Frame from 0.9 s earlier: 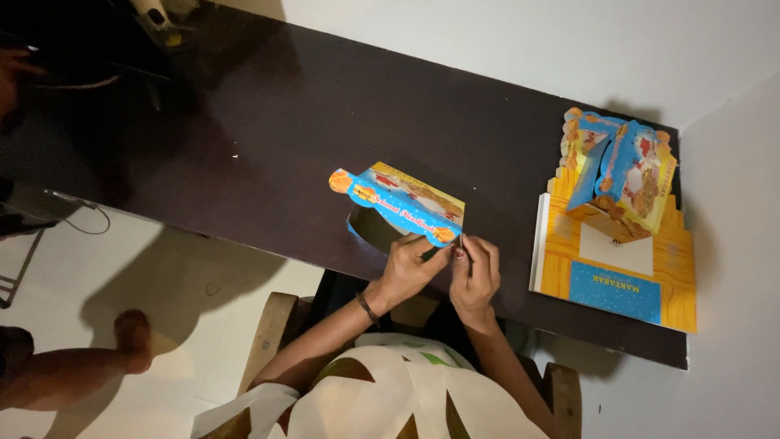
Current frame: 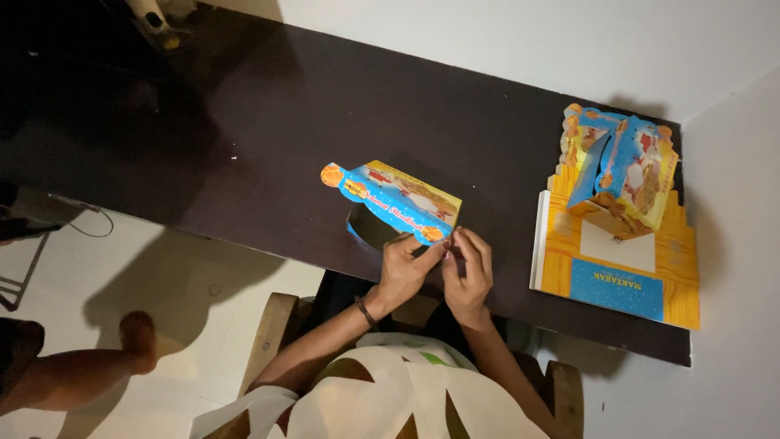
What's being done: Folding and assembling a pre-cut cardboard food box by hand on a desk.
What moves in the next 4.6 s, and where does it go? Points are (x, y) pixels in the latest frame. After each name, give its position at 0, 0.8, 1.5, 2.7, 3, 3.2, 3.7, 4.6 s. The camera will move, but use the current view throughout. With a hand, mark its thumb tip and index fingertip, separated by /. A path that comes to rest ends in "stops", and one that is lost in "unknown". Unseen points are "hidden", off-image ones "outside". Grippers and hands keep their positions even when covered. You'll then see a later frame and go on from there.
left hand: (444, 246)/(444, 241) (441, 242)/(438, 245) (440, 235)/(436, 240) (437, 234)/(433, 237) (435, 231)/(433, 237) (439, 233)/(436, 238) (439, 232)/(437, 237) (438, 243)/(440, 242)
right hand: (450, 249)/(457, 234) (447, 247)/(455, 229) (458, 237)/(456, 226) (462, 232)/(455, 228) (461, 233)/(454, 231) (462, 234)/(455, 231) (458, 236)/(453, 231) (447, 247)/(444, 241)

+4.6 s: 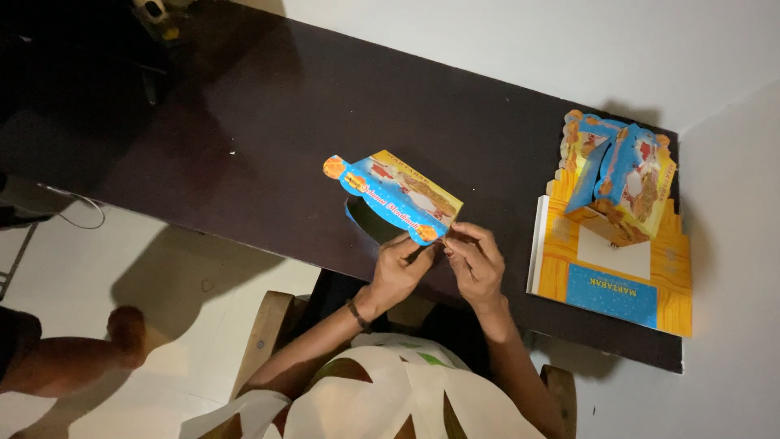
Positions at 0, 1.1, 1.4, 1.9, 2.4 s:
left hand: (440, 244)/(442, 242) (428, 244)/(437, 240) (426, 247)/(428, 247) stops

